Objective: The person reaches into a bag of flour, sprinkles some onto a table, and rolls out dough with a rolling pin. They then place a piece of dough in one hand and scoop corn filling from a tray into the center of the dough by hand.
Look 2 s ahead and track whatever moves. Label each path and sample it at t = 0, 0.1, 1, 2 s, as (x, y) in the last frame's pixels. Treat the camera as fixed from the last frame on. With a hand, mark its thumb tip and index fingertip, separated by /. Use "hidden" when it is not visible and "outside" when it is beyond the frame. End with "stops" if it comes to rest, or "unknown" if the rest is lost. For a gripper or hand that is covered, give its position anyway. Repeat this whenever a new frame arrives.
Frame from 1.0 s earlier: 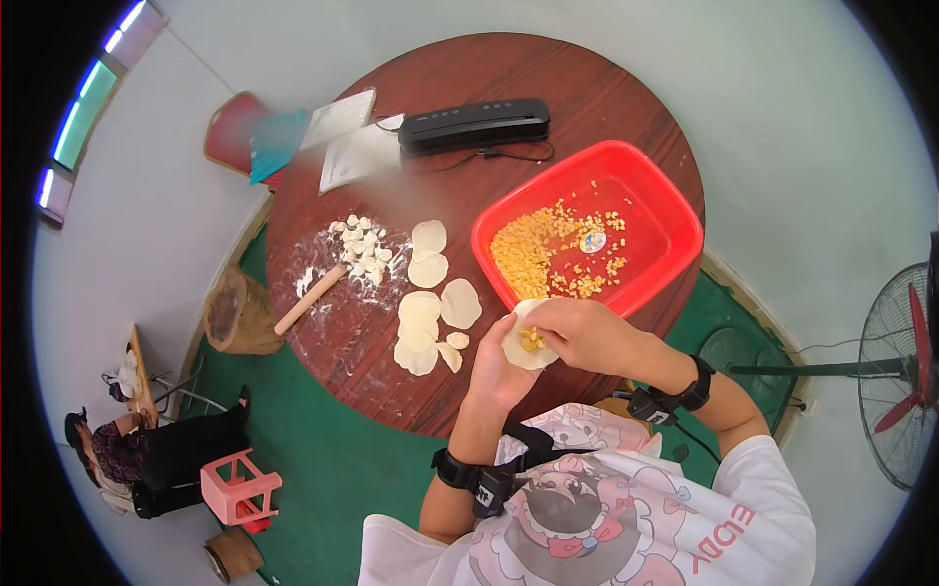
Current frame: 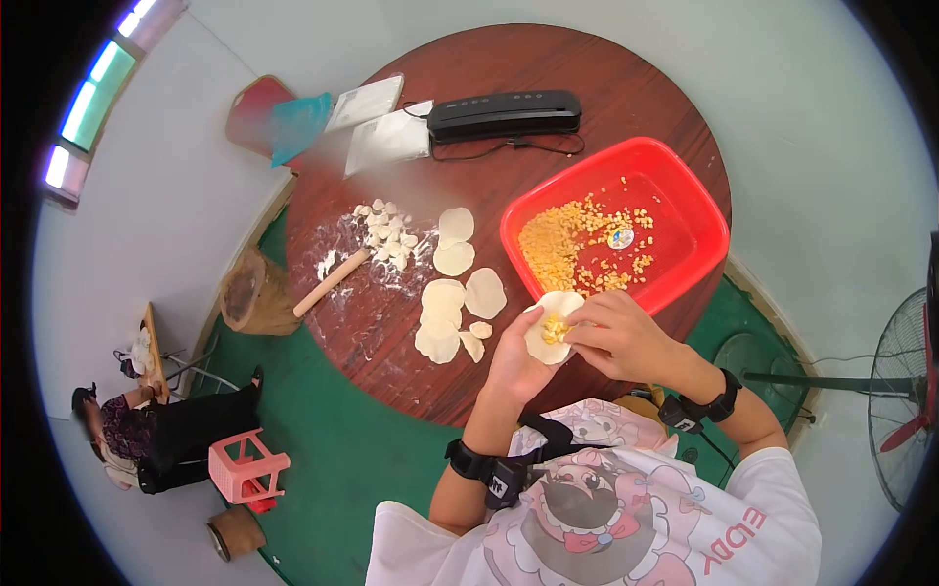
round dough wrapper with corn filling: (553, 328) (553, 328) (554, 338) (523, 334)
left hand: (536, 307)/(559, 297) (537, 308)/(559, 299) (543, 317)/(563, 310) (505, 317)/(519, 305)
right hand: (583, 350)/(575, 342) (579, 349)/(574, 340) (582, 355)/(581, 345) (569, 295)/(570, 302)

